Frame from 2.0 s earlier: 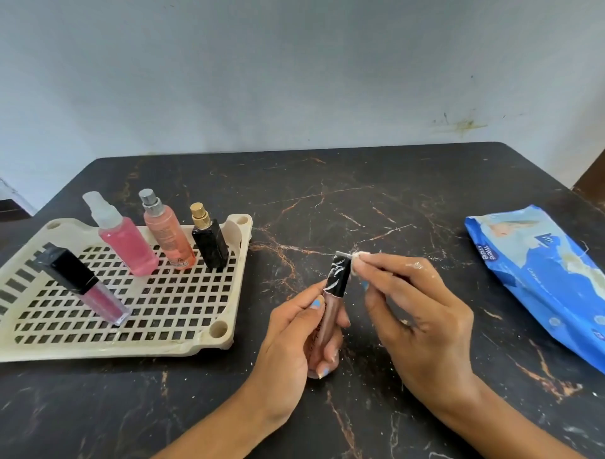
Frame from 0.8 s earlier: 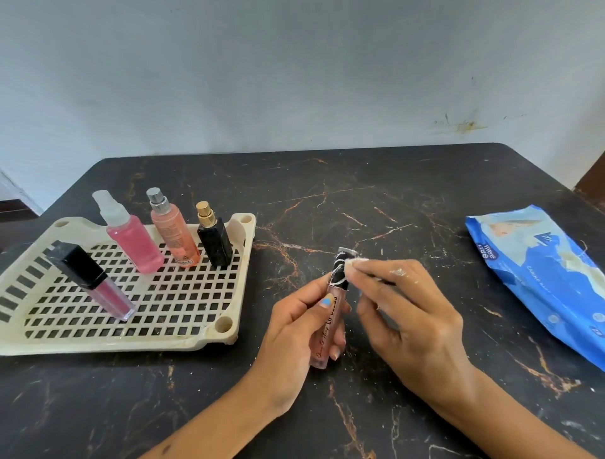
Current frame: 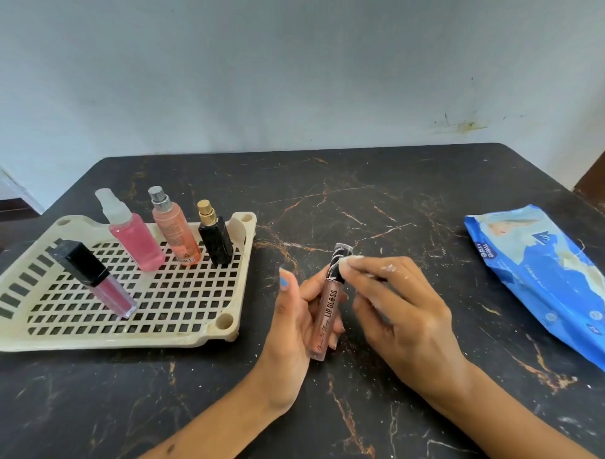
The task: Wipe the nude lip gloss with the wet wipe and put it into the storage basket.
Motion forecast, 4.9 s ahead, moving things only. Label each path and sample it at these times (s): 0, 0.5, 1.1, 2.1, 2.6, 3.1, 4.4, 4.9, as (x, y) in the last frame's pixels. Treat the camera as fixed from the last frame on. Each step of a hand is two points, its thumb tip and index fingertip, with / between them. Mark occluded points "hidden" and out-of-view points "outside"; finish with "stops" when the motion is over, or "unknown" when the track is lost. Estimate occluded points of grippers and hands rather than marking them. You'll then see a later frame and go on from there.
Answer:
nude lip gloss tube with black cap: (329, 300) (337, 298) (335, 296) (338, 297) (322, 289) (323, 291) (337, 289) (320, 282)
small crumpled white wet wipe: (350, 260) (358, 251) (355, 248) (365, 257) (330, 278) (340, 266) (354, 256) (307, 314)
left hand: (304, 289)/(359, 270) (343, 314)/(356, 266) (335, 297)/(353, 260) (348, 303)/(363, 273) (324, 269)/(355, 275) (312, 274)/(354, 273) (334, 282)/(359, 274) (302, 255)/(343, 270)
right hand: (361, 278)/(350, 262) (372, 270)/(359, 252) (374, 269)/(360, 251) (383, 268)/(363, 246) (337, 297)/(328, 285) (348, 285)/(337, 272) (366, 274)/(355, 258) (319, 320)/(305, 316)

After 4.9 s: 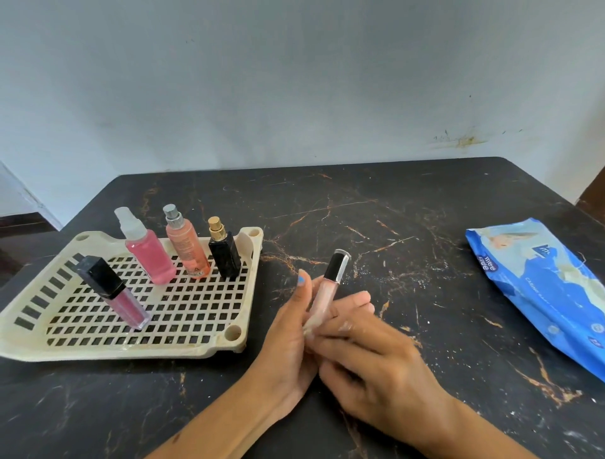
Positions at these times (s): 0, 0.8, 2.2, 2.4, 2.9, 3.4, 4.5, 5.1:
nude lip gloss tube with black cap: (324, 295) (335, 293) (326, 298) (327, 303) (308, 298) (167, 279) (165, 299) (250, 384)
small crumpled white wet wipe: (312, 326) (329, 310) (310, 335) (344, 283) (304, 349) (299, 351) (309, 339) hidden
left hand: (307, 269)/(346, 283) (332, 291)/(346, 298) (313, 277)/(356, 284) (324, 284)/(367, 290) (317, 277)/(339, 293) (200, 282)/(194, 261) (202, 291)/(157, 251) outside
right hand: (324, 332)/(310, 328) (343, 313)/(331, 309) (316, 343)/(305, 338) (351, 297)/(344, 281) (308, 367)/(297, 360) (310, 367)/(298, 360) (321, 348)/(309, 346) outside

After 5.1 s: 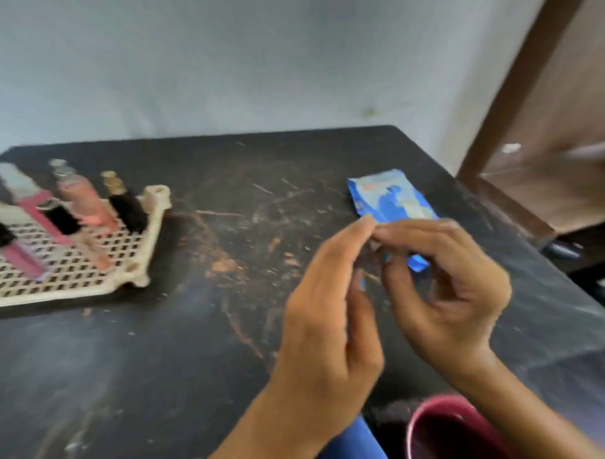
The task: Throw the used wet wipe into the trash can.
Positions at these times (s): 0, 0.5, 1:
left hand: (355, 278)/(364, 225) (572, 410)/(584, 381) (492, 450)/(479, 457)
right hand: (395, 242)/(385, 226) (568, 400)/(564, 400) outside

